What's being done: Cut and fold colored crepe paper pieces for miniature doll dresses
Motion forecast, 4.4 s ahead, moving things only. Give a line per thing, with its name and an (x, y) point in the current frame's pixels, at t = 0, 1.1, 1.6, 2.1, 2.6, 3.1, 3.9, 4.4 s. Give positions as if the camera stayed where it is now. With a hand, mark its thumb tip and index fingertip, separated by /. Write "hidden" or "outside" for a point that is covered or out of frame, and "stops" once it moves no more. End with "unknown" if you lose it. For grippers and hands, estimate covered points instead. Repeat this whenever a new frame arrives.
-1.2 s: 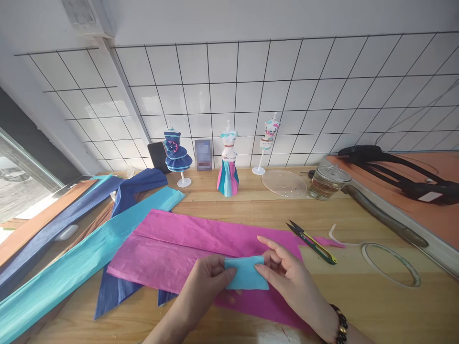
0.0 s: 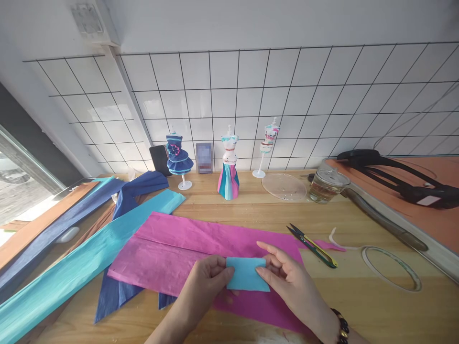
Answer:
small light blue crepe paper piece: (247, 274) (264, 240) (270, 227) stops
magenta crepe paper sheet: (212, 249) (212, 249) (212, 249) (212, 249) (207, 251) (209, 242) (215, 242) (216, 240)
left hand: (239, 265)/(235, 275) (232, 268)/(232, 267) (232, 285)/(237, 282) (224, 279)/(232, 278) (227, 273)/(233, 277) (236, 291)/(240, 288) (183, 252)/(180, 244) (182, 255)/(186, 247)
right hand: (260, 266)/(255, 243) (276, 242)/(275, 228) (281, 228)/(279, 214) (283, 229)/(280, 216) (277, 303)/(256, 291) (271, 252)/(259, 240) (261, 276)/(247, 269) (232, 283)/(225, 280)

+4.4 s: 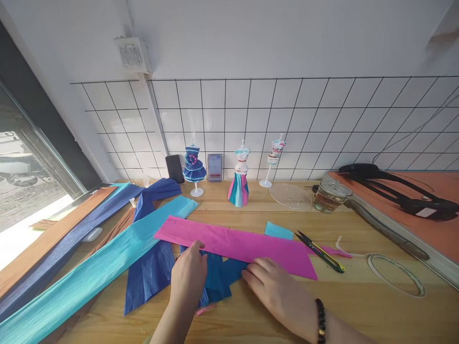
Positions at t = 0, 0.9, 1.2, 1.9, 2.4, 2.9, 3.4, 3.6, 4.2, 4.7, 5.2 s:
small dark teal crepe paper piece: (233, 270) (244, 264) (243, 264) (245, 281) (252, 276) (249, 273) (249, 274) (249, 274) (249, 275) (251, 279) (256, 284)
left hand: (202, 255)/(204, 248) (249, 270)/(246, 270) (250, 265)/(248, 265) (249, 258)/(249, 275) (246, 252)/(249, 271) (258, 271)/(260, 272) (255, 270)/(259, 276) (255, 272)/(260, 280) (259, 280)/(260, 279) (263, 285)/(262, 284) (265, 292)/(262, 296)
right hand: (250, 280)/(243, 278) (256, 237)/(251, 229) (248, 259)/(243, 263) (255, 265)/(245, 269) (261, 258)/(251, 260) (261, 259)/(248, 259) (261, 260)/(248, 258) (261, 259)/(248, 258) (260, 260)/(247, 257) (255, 256)/(248, 244) (257, 257)/(251, 246)

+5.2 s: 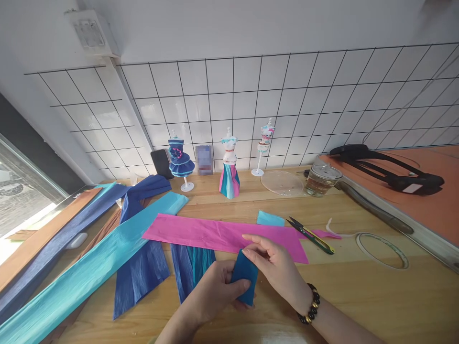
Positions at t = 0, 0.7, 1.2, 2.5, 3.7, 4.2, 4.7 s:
small dark teal crepe paper piece: (245, 277) (244, 277) (238, 268) (233, 266) (238, 273) stops
black and yellow thread snips: (311, 236) (311, 236) (311, 236) (268, 252) (262, 255) stops
left hand: (254, 284)/(252, 288) (252, 277)/(251, 257) (247, 264)/(248, 267) (236, 252)/(242, 261) (245, 259)/(251, 267) stops
right hand: (245, 249)/(241, 238) (243, 257)/(236, 244) (286, 242)/(279, 236) (267, 257)/(260, 245) (264, 261)/(256, 245) stops

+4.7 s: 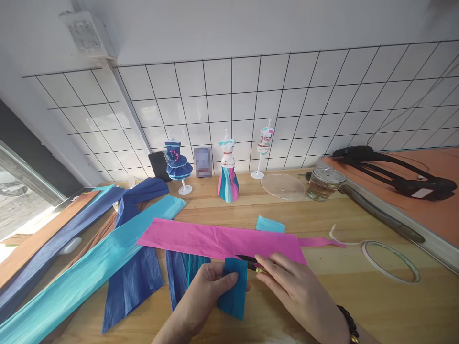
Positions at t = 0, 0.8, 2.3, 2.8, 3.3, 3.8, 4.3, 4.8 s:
small light blue crepe paper piece: (270, 226) (270, 226) (270, 226) (270, 226) (270, 226) (270, 226) (264, 224) (224, 259)
small dark teal crepe paper piece: (234, 289) (236, 291) (239, 297) (237, 296) (230, 280) (218, 271) (215, 270) (208, 265)
black and yellow thread snips: (260, 268) (257, 269) (257, 271) (262, 263) (312, 233) (313, 236) (314, 240) (315, 245)
left hand: (240, 272)/(248, 280) (243, 278)/(251, 280) (246, 283)/(254, 289) (245, 282)/(250, 290) (235, 266)/(239, 271) (223, 259)/(228, 261) (221, 258)/(224, 259) (218, 253)/(222, 247)
right hand: (263, 274)/(253, 257) (262, 277)/(251, 259) (261, 280)/(250, 263) (265, 268)/(256, 253) (316, 236)/(313, 230) (278, 222)/(273, 214) (270, 221)/(274, 224) (228, 255)/(232, 266)

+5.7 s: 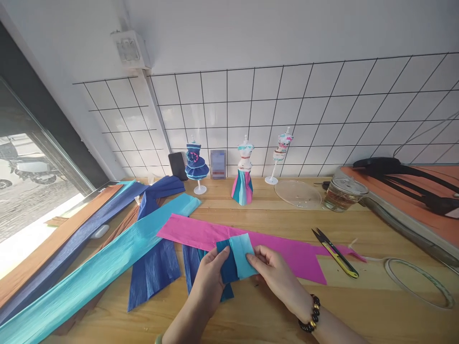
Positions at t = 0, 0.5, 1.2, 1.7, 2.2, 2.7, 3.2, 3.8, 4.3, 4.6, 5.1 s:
small light blue crepe paper piece: (244, 255) (242, 258) (257, 280) (262, 270) (254, 263) (250, 264) (250, 269) (246, 289) (246, 292) (249, 281) (246, 289)
small dark teal crepe paper piece: (227, 262) (226, 262) (237, 275) (243, 259) (241, 244) (239, 242) (237, 247) (232, 268) (227, 263) (236, 261) (237, 261)
left hand: (235, 246)/(239, 244) (243, 255)/(240, 252) (255, 271)/(257, 260) (258, 274)/(258, 267) (247, 255)/(248, 252) (240, 251)/(242, 251) (246, 259)/(245, 252) (242, 267)/(243, 270) (236, 253)/(233, 261) (248, 262)/(243, 273) (249, 265)/(253, 271)
right hand: (245, 253)/(256, 265) (244, 256)/(250, 267) (245, 255)/(244, 258) (254, 244)/(253, 251) (257, 241)/(256, 250) (255, 244)/(254, 252) (253, 246)/(255, 255) (245, 261)/(244, 266) (246, 266)/(242, 254) (249, 259)/(246, 248) (250, 269)/(244, 254)

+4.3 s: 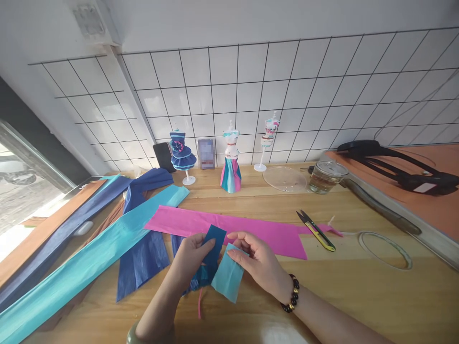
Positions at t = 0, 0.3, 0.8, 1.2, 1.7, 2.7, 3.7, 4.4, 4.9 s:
small light blue crepe paper piece: (229, 273) (232, 263) (228, 271) (231, 267) (231, 266) (228, 254) (236, 241) (246, 212) (228, 251)
small dark teal crepe paper piece: (212, 248) (221, 246) (221, 246) (223, 248) (233, 240) hidden (236, 262) (243, 227) hidden
left hand: (221, 238)/(219, 246) (232, 246)/(229, 257) (232, 248)/(237, 254) (237, 253)/(243, 255) (234, 251)/(240, 257) (231, 248)/(231, 253) (228, 243)/(227, 244) (221, 232)/(217, 227) (230, 243)/(228, 249)
right hand: (230, 250)/(227, 239) (233, 244)/(231, 233) (232, 252)/(228, 239) (232, 244)/(230, 233) (234, 244)/(231, 233) (234, 242)/(231, 225) (242, 232)/(237, 218) (252, 207)/(248, 197) (233, 237)/(228, 223)

